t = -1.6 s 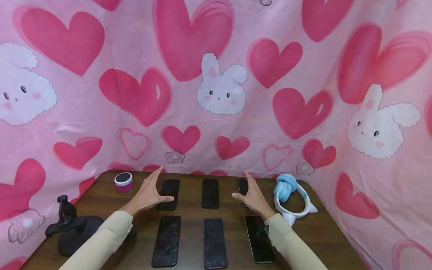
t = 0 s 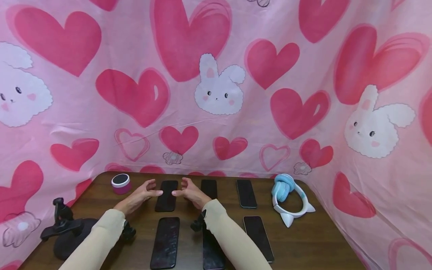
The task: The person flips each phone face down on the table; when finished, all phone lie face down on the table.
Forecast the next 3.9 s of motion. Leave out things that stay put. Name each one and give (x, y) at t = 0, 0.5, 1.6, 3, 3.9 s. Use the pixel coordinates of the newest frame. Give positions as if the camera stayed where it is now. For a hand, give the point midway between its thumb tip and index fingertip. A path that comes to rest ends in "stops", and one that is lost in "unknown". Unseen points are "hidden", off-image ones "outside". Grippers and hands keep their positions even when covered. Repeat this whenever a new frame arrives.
left hand: (156, 188) (158, 189) (158, 188) (159, 179) (158, 186)

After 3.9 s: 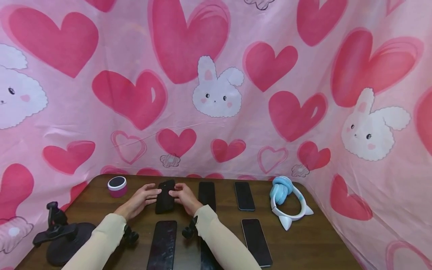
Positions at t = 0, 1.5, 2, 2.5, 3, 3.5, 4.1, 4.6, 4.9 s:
left hand: (155, 189) (182, 168) (199, 175) (202, 190) stops
right hand: (170, 190) (185, 172) (214, 172) (214, 189) stops

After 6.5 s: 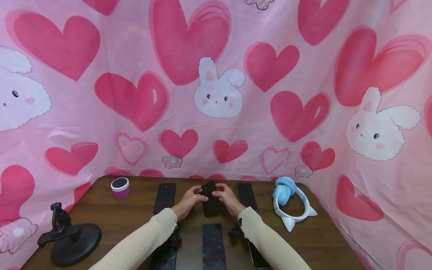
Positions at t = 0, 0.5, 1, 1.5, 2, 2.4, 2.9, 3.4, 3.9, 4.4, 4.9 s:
left hand: (204, 194) (206, 194) (206, 193) (207, 188) (222, 176) (236, 183) (242, 193) (242, 202) (243, 203) (242, 202) (242, 199)
right hand: (213, 191) (215, 192) (214, 193) (214, 189) (234, 172) (253, 175) (254, 186) (253, 194) stops

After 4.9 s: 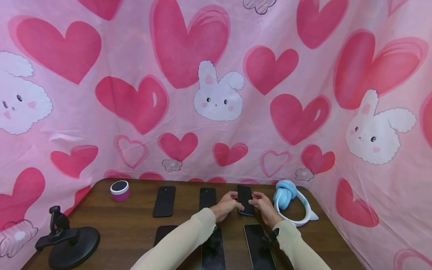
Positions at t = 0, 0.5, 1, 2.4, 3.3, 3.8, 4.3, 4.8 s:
left hand: (242, 203) (243, 195) (247, 198) (242, 203) (229, 190) (198, 198) (168, 221) (158, 245)
right hand: (252, 197) (248, 196) (251, 195) (251, 201) (249, 191) (227, 197) (199, 220) (175, 247)

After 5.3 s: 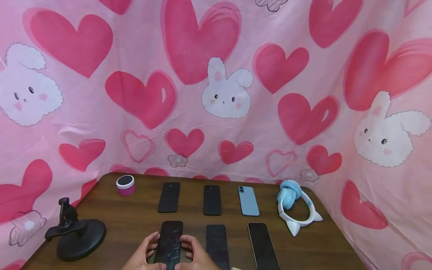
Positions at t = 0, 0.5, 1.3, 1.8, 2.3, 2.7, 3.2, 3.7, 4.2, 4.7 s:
left hand: (159, 249) (157, 245) (155, 236) (158, 229) (168, 231) (153, 236) (157, 238) (155, 234) (157, 233) (156, 229)
right hand: (176, 254) (175, 251) (174, 250) (169, 240) (174, 241) (176, 245) (174, 246) (172, 244) (173, 243) (177, 238)

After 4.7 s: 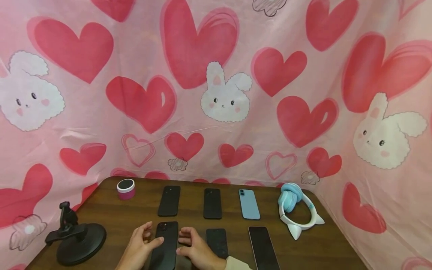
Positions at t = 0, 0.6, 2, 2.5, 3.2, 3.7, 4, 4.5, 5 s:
left hand: (156, 232) (184, 217) (207, 249) (207, 244) (202, 238) (210, 234) (210, 237) (210, 238) (205, 243)
right hand: (177, 242) (202, 215) (224, 240) (222, 238) (216, 241) (217, 239) (220, 238) (219, 236) (224, 237)

